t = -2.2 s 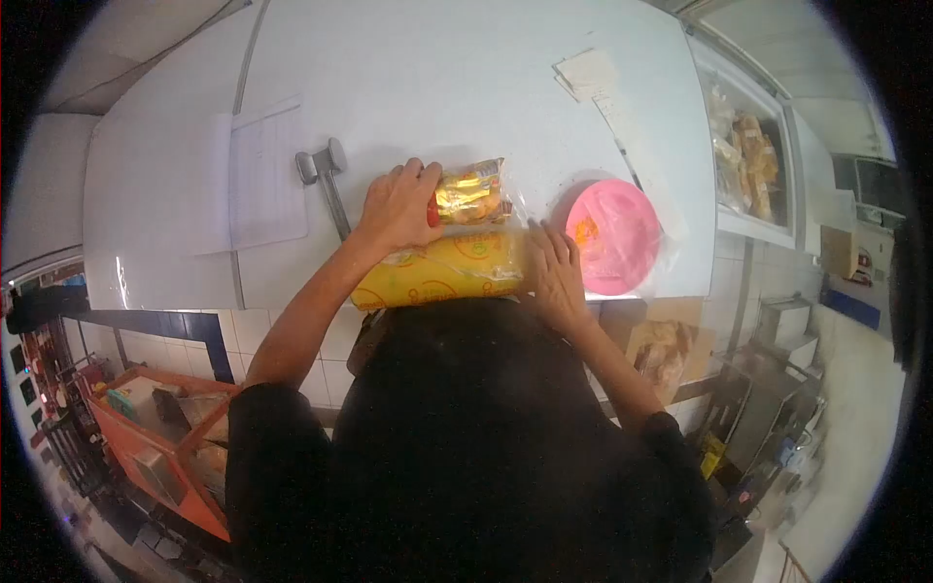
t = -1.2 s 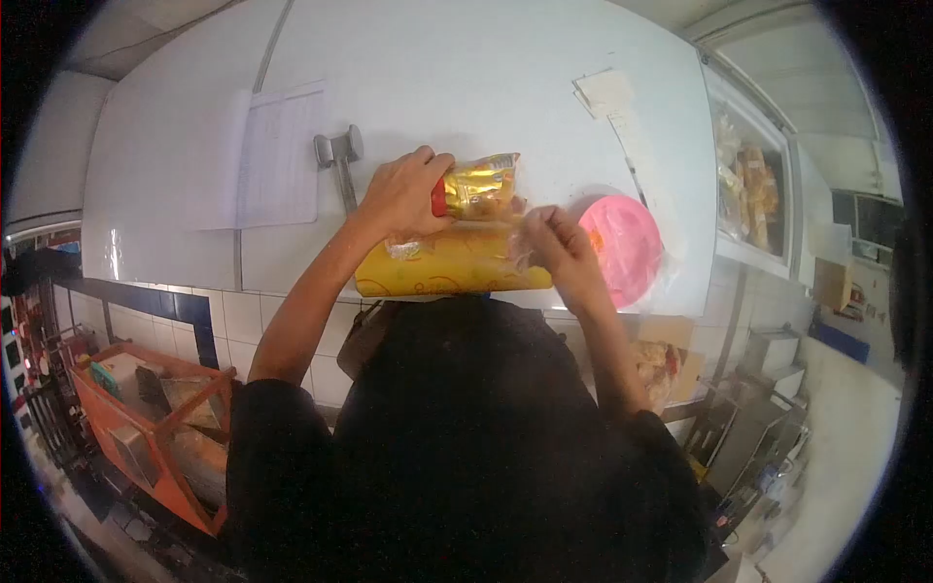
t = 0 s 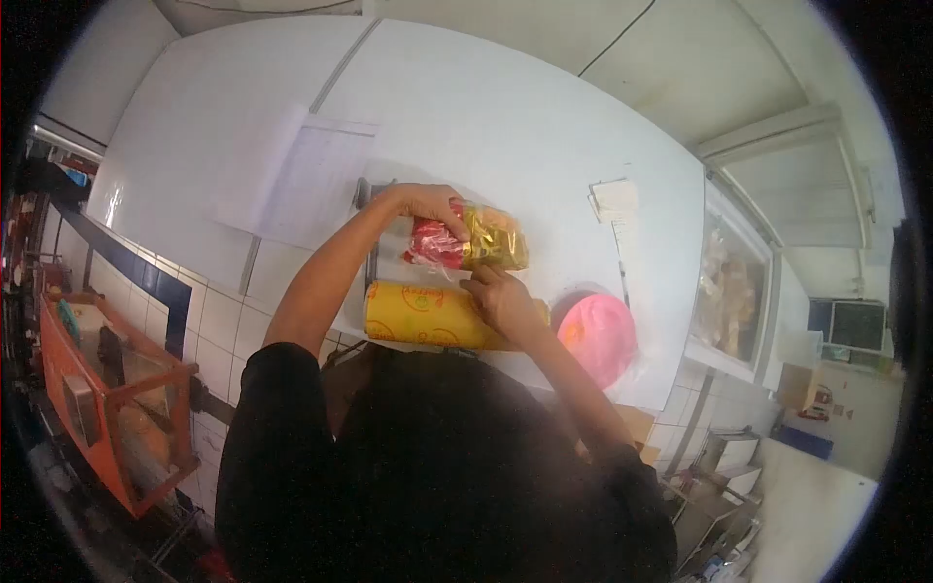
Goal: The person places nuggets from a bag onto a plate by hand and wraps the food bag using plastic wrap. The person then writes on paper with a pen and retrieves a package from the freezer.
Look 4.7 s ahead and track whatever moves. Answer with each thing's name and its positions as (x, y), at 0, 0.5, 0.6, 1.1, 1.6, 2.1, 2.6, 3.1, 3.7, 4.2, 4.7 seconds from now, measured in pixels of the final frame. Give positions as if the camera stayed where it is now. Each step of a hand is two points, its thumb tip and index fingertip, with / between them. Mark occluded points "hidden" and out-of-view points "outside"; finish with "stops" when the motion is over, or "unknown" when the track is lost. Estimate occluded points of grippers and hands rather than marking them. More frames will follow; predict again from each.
red and gold food bag: (466, 239) (466, 239) (465, 237) (468, 239) (466, 230) (461, 234) (477, 262) (493, 267) (500, 269) (460, 197) (457, 184)
yellow plastic wrap roll: (452, 316) (452, 313) (453, 314) (450, 319) (453, 312) (457, 305) (458, 314) (458, 314) (458, 316) (519, 259) (489, 301)
left hand: (461, 243)/(460, 231) (462, 238)/(466, 228) (460, 236)/(464, 227) (463, 236)/(465, 235) (460, 224)/(461, 224) (452, 237)/(462, 231) (454, 279)/(471, 244) (467, 287)/(486, 229) (468, 291)/(477, 251) (465, 248)/(429, 186) (466, 214)/(423, 182)
right hand: (473, 301)/(463, 284) (495, 280)/(490, 267) (510, 272)/(503, 266) (433, 272)/(438, 262) (429, 286)/(431, 281) (438, 284)/(430, 256) (529, 232)/(489, 238) (486, 269)/(485, 249) (547, 321)/(553, 328) (538, 301)/(563, 295) (513, 356)/(513, 349)

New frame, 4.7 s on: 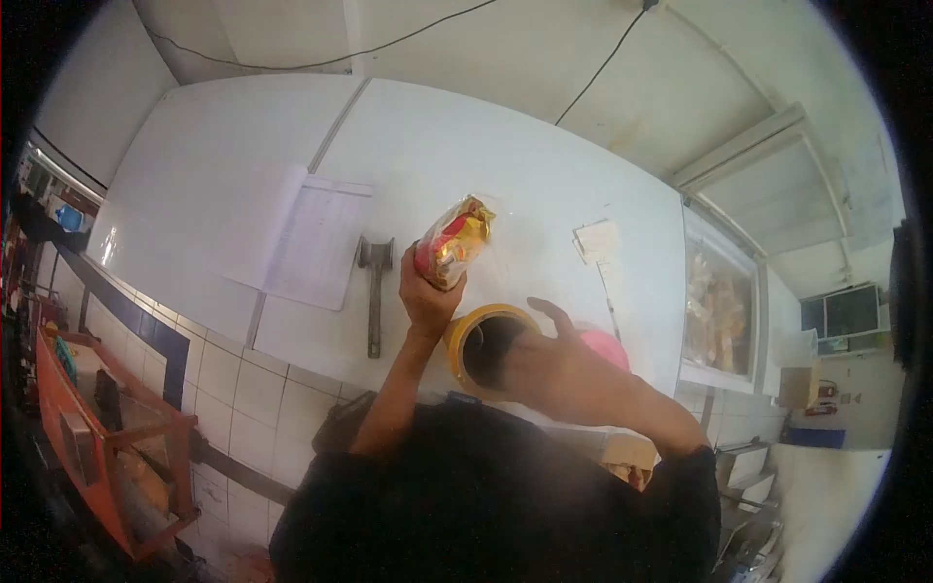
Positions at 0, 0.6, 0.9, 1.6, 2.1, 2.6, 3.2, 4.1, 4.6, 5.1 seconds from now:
red and gold food bag: (453, 242) (455, 241) (451, 241) (460, 233) (465, 228) (463, 226) (439, 215) (416, 206) (420, 205) (444, 203)
yellow plastic wrap roll: (490, 347) (501, 338) (501, 338) (501, 338) (501, 338) (501, 338) (512, 306) (526, 327) (520, 322) (520, 322)
left hand: (462, 269)/(422, 242) (463, 266)/(425, 238) (460, 262)/(423, 232) (465, 261)/(427, 234) (464, 272)/(438, 222) (466, 263)/(457, 207) (447, 248)/(411, 213) (431, 226)/(382, 213) (433, 225)/(386, 211) (455, 227)/(408, 206)
right hand: (516, 391)/(516, 385) (512, 207)/(518, 200) (499, 207)/(488, 202) (503, 224)/(489, 182) (497, 200)/(461, 204) (502, 197)/(480, 199) (531, 338)/(539, 315) (546, 369)/(548, 352) (576, 329)/(572, 308) (460, 226)/(443, 160)

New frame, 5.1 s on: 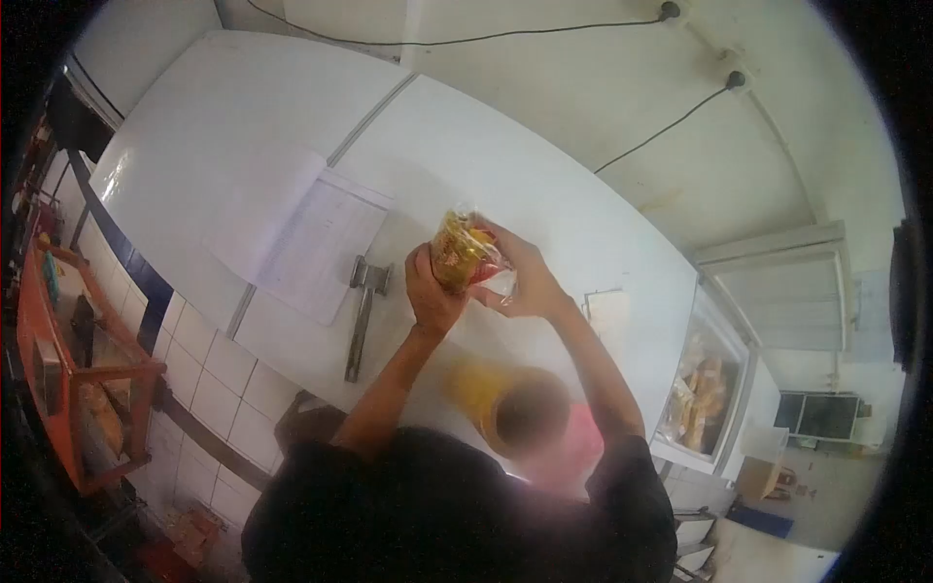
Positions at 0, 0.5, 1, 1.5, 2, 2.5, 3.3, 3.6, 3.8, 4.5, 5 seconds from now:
red and gold food bag: (469, 255) (478, 261) (472, 248) (422, 247) (421, 234) (420, 224) (414, 216) (414, 219) (425, 216) (348, 139) (335, 143)
yellow plastic wrap roll: (507, 402) (507, 402) (507, 402) (512, 400) (515, 400) (510, 400) (512, 393) (517, 405) (507, 401) (561, 467) (525, 401)
left hand: (473, 276)/(429, 243) (489, 282)/(442, 249) (476, 264)/(434, 238) (440, 265)/(388, 246) (440, 258)/(388, 238) (443, 246)/(393, 225) (441, 236)/(398, 218) (445, 228)/(402, 215) (442, 219)/(408, 214) (354, 133)/(330, 124) (322, 159)/(310, 131)
right hand: (483, 293)/(483, 213) (578, 277)/(545, 250) (542, 357)/(535, 301) (514, 401)/(543, 340) (529, 378)/(541, 367) (522, 382)/(542, 376) (534, 405)/(522, 361) (558, 420)/(543, 378) (559, 444)/(546, 422) (626, 487)/(621, 471) (579, 412)/(567, 387)

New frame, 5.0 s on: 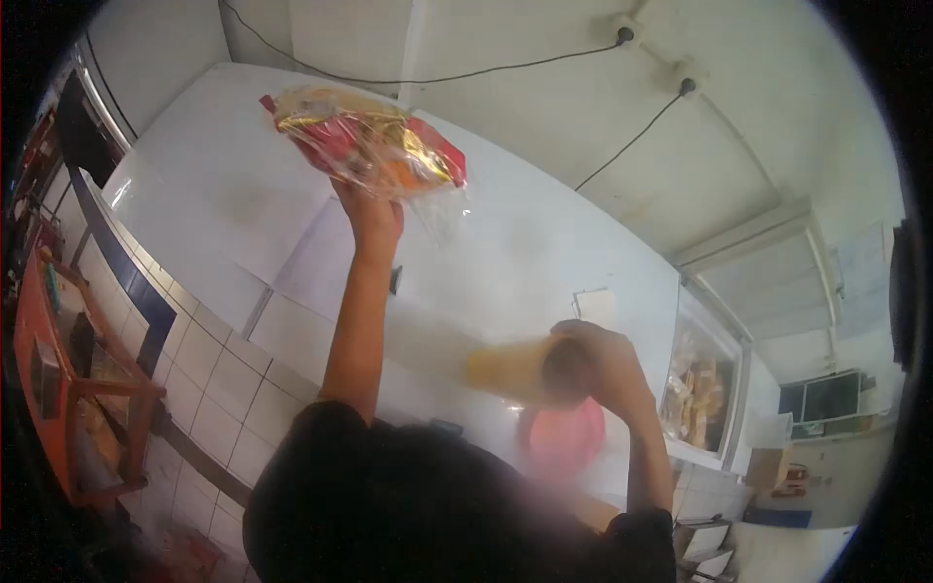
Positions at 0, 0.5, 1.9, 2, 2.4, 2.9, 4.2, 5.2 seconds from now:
red and gold food bag: (367, 143) (434, 146) (507, 522) (505, 536) (515, 542) (542, 527) (506, 473) hidden
pen: hidden hidden (604, 379) (604, 379) (604, 379) (604, 379) (643, 361) (623, 366)
left hand: (360, 151)/(346, 135) (472, 156)/(400, 133) (527, 545)/(521, 512) (524, 553)/(521, 525) (547, 515)/(545, 506) (553, 542)/(567, 499) (550, 467)/(521, 443) (551, 496)/(515, 488)
right hand: (572, 353)/(559, 330) (490, 260)/(524, 233) (540, 541)/(569, 498) (534, 552)/(547, 507) (561, 552)/(560, 534) (574, 524)/(570, 517) (627, 353)/(624, 365) (599, 355)/(606, 354)

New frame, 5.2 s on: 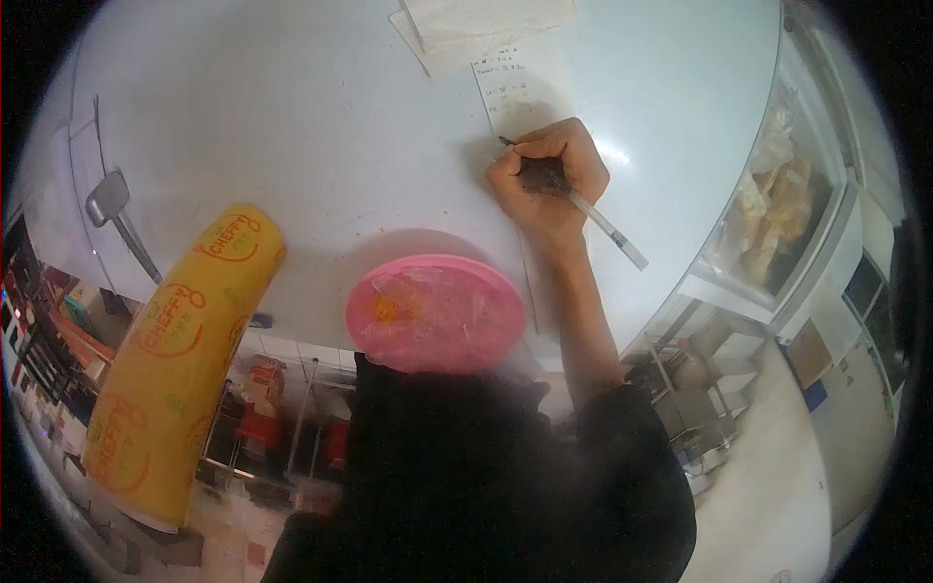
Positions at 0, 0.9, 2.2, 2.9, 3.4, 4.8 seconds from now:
left hand: (357, 463)/(326, 426) (353, 455)/(324, 422) (460, 151)/(486, 117) (449, 146)/(493, 109) stops
right hand: (509, 150)/(527, 152) (521, 150)/(539, 151) (509, 148)/(532, 152) (517, 146)/(535, 155) (519, 143)/(538, 154) (525, 143)/(545, 155)

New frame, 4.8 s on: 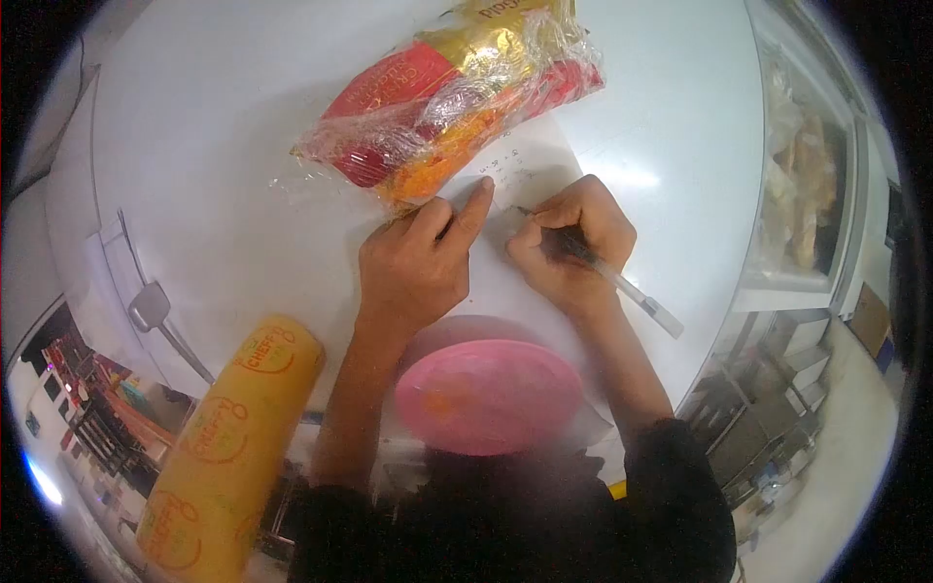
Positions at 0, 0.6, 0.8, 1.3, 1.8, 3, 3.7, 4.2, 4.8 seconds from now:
red and gold food bag: (449, 105) (449, 105) (449, 105) (449, 105) (449, 105) (449, 105) (495, 53) (500, 304) (528, 544)
pen: (602, 271) (606, 273) (607, 270) (616, 264) (619, 263) (592, 274) (536, 273) (580, 375) (580, 375)
left hand: (451, 234)/(488, 186) (453, 235)/(488, 184) (451, 234)/(487, 185) (452, 234)/(488, 185) (452, 234)/(489, 185) (453, 241)/(488, 190) (482, 116)/(458, 11) outside outside/(548, 525)
right hand: (527, 216)/(550, 224) (532, 211)/(556, 222) (534, 208)/(558, 218) (545, 205)/(568, 214) (546, 206)/(566, 213) (590, 320)/(608, 302) (562, 317)/(586, 294) (720, 530)/(748, 470) outside

